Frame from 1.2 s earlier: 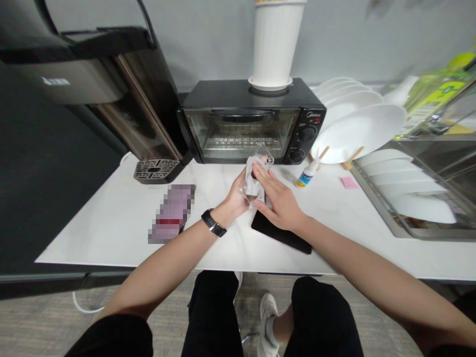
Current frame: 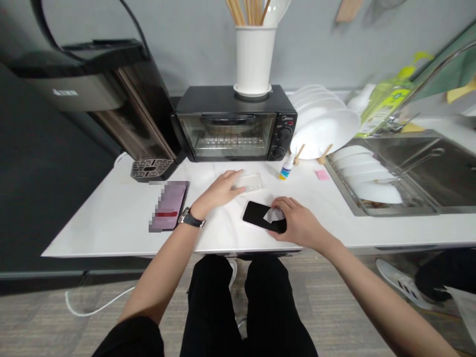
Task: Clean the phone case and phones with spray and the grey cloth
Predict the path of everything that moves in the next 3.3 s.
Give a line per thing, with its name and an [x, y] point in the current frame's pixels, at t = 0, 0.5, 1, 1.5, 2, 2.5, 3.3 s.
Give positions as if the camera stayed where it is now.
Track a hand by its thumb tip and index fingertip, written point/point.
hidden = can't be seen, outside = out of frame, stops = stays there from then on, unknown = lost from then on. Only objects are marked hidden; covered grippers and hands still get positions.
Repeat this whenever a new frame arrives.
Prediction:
clear phone case: [248, 182] [250, 191] [253, 189] [247, 197] hidden hidden hidden
grey cloth: [274, 214] [282, 211] [270, 214] [263, 200] [282, 184] [289, 202] [285, 200]
black smartphone: [264, 217] [272, 211] [265, 217] [258, 203] [255, 202] stops
left hand: [244, 189]/[244, 171] [243, 203]/[249, 183] [246, 205]/[251, 183] [246, 216]/[249, 178] [242, 214]/[252, 181] [248, 212]/[251, 181] [251, 211]/[261, 192]
right hand: [270, 230]/[267, 210] [278, 222]/[272, 204] [274, 229]/[258, 204] [270, 216]/[252, 195] [268, 184]/[264, 181] [275, 206]/[271, 193] [275, 206]/[269, 189]

